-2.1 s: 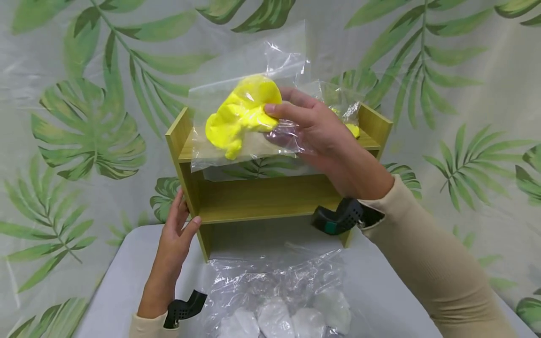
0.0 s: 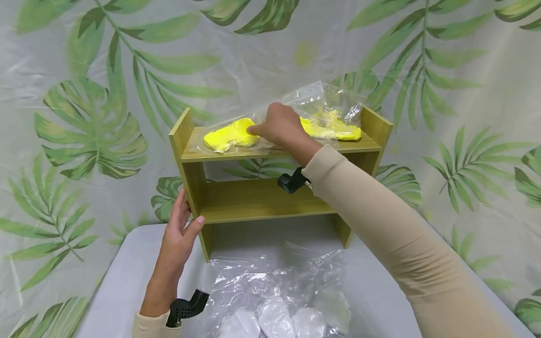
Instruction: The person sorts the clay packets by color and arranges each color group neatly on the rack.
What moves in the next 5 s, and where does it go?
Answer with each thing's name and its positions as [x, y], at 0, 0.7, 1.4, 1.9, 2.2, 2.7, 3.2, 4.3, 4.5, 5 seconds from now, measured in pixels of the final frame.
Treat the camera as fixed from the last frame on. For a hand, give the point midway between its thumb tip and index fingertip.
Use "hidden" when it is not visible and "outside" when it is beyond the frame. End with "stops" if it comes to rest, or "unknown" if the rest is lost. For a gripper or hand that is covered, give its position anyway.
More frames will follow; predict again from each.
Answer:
white clay packet: [332, 309] [332, 309] [332, 309] [332, 309] [332, 309] [332, 309] [335, 307] [336, 310] [339, 305] [349, 290]
right hand: [261, 132] [293, 148] [333, 217] [351, 262] [354, 280] [352, 293] [344, 299] [339, 301] [345, 293] [353, 283]

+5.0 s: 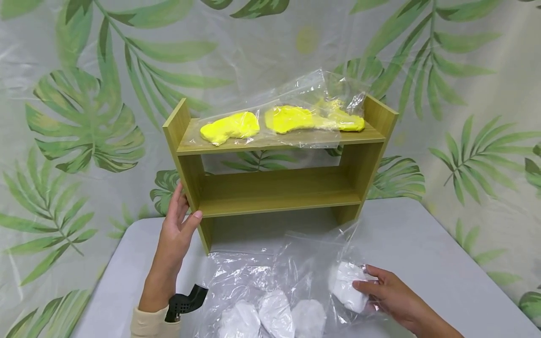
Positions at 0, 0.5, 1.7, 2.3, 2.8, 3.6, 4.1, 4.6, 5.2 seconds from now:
white clay packet: [349, 285] [357, 271] [343, 217] [323, 181] stops
right hand: [354, 277] [365, 263] [351, 212] [332, 176] [333, 179] [336, 182] [344, 182] [356, 229] [350, 282]

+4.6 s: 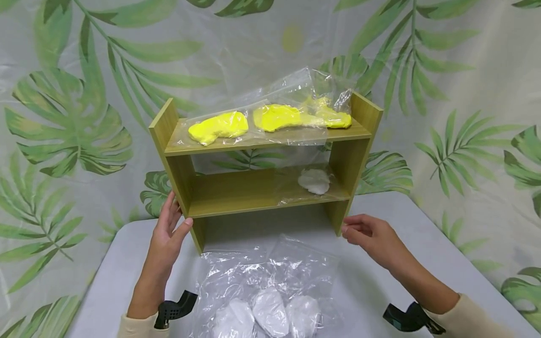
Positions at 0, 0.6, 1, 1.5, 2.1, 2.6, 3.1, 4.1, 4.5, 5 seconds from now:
white clay packet: [303, 315] [303, 315] [303, 315] [303, 315] [303, 315] [300, 315] [304, 308] [334, 269] [340, 259] [339, 243]
right hand: [345, 224] [341, 276] [334, 290] [327, 298] [316, 303] [310, 307] [315, 295] [347, 263] [355, 252] [357, 236]

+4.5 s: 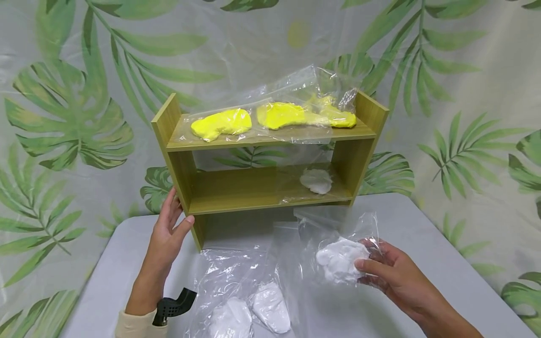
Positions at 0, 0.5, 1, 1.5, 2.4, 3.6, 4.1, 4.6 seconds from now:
white clay packet: [342, 260] [343, 244] [322, 214] [295, 189] [286, 182] stops
right hand: [357, 253] [360, 237] [340, 205] [311, 180] [301, 175] [329, 192] [344, 239] [339, 273]

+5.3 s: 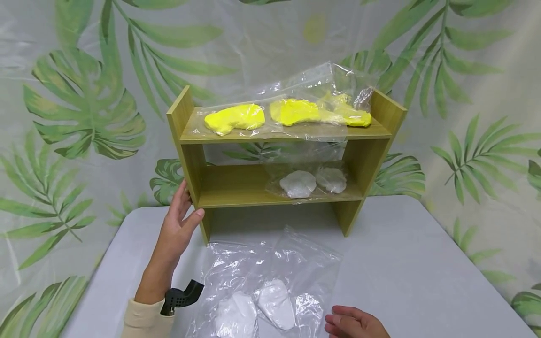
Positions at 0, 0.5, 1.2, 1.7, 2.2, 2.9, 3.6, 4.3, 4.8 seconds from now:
white clay packet: [276, 304] [276, 304] [288, 307] [307, 307] [310, 306] [311, 302] [314, 290] [322, 276] [329, 250]
right hand: [334, 309] [321, 319] [331, 315] [341, 302] [330, 301] [325, 296] [329, 283] [342, 267] [350, 244]

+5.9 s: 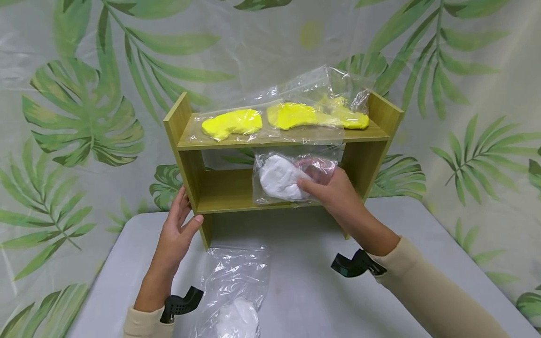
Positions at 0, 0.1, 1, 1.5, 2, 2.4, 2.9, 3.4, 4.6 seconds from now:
white clay packet: [282, 177] [278, 174] [273, 180] [272, 184] [270, 188] [268, 193] stops
right hand: [302, 173] [297, 169] [286, 173] [286, 179] [291, 178] [299, 180] [309, 205] [289, 249] [260, 315]

